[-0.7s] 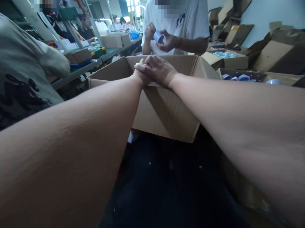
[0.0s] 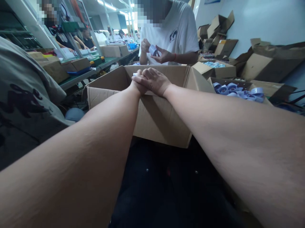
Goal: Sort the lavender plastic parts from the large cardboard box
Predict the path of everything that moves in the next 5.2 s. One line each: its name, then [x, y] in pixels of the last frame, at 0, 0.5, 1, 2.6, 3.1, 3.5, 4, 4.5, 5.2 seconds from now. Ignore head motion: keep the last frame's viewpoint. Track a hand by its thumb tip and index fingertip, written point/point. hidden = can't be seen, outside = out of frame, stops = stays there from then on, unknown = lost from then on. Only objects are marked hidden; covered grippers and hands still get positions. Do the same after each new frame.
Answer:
small red wired component: hidden hidden hidden hidden hidden hidden [155, 73] [162, 69] [164, 65]
right hand: [145, 83]/[134, 77] [144, 81]/[138, 79] [143, 91]/[132, 86] unknown

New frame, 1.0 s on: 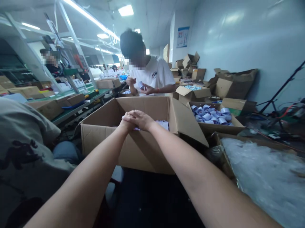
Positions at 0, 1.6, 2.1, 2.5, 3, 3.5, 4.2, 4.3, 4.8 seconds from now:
small red wired component: hidden hidden hidden hidden [142, 108] [147, 105] [148, 103] stops

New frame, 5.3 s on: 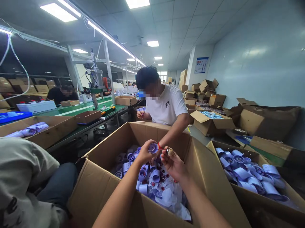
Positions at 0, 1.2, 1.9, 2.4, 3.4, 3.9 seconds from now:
lavender plastic cup part: [153, 149] [156, 150] [158, 153] [160, 155] [158, 165] [160, 163]
left hand: [157, 153]/[157, 144] [159, 156]/[160, 146] [157, 162]/[162, 150] [160, 162]/[165, 152] [156, 171]/[164, 168] [154, 169]/[165, 166]
right hand: [168, 152]/[166, 148] [165, 151]/[165, 149] [162, 155]/[161, 152] [160, 155]/[158, 155] [163, 160]/[156, 154] [163, 162]/[157, 154]

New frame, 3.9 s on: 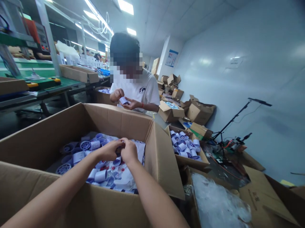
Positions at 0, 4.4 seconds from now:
left hand: [113, 156]/[126, 151] [103, 181]/[110, 177]
right hand: [123, 148]/[118, 141] outside/[101, 224]

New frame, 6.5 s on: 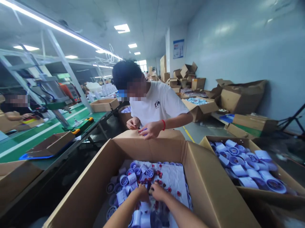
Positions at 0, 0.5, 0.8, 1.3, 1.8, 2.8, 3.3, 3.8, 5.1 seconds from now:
lavender plastic cup part: hidden [141, 177] [148, 177] [147, 179] [147, 179] [145, 174] [141, 170] [144, 174] [147, 178]
small red wired component: hidden [153, 161] [153, 167] [167, 160] [165, 157] [165, 161] [152, 179] [150, 180] hidden
right hand: [151, 193]/[151, 194] [152, 159]/[150, 158] [152, 163]/[154, 159] [164, 154]/[165, 151] [167, 156]/[166, 151] [168, 165]/[167, 158] [151, 188]/[151, 178] [154, 185]/[148, 182] [152, 176]/[148, 173]

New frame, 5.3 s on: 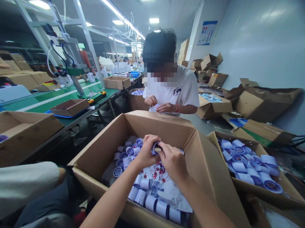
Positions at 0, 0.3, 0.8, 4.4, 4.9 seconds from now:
left hand: [157, 153]/[160, 142] [158, 152]/[159, 143] [159, 156]/[161, 147] [155, 146]/[150, 144] [153, 147]/[150, 144]
right hand: [161, 149]/[156, 146] [159, 151]/[152, 149] [161, 150]/[162, 143] [153, 198]/[150, 192] [154, 191]/[147, 186]

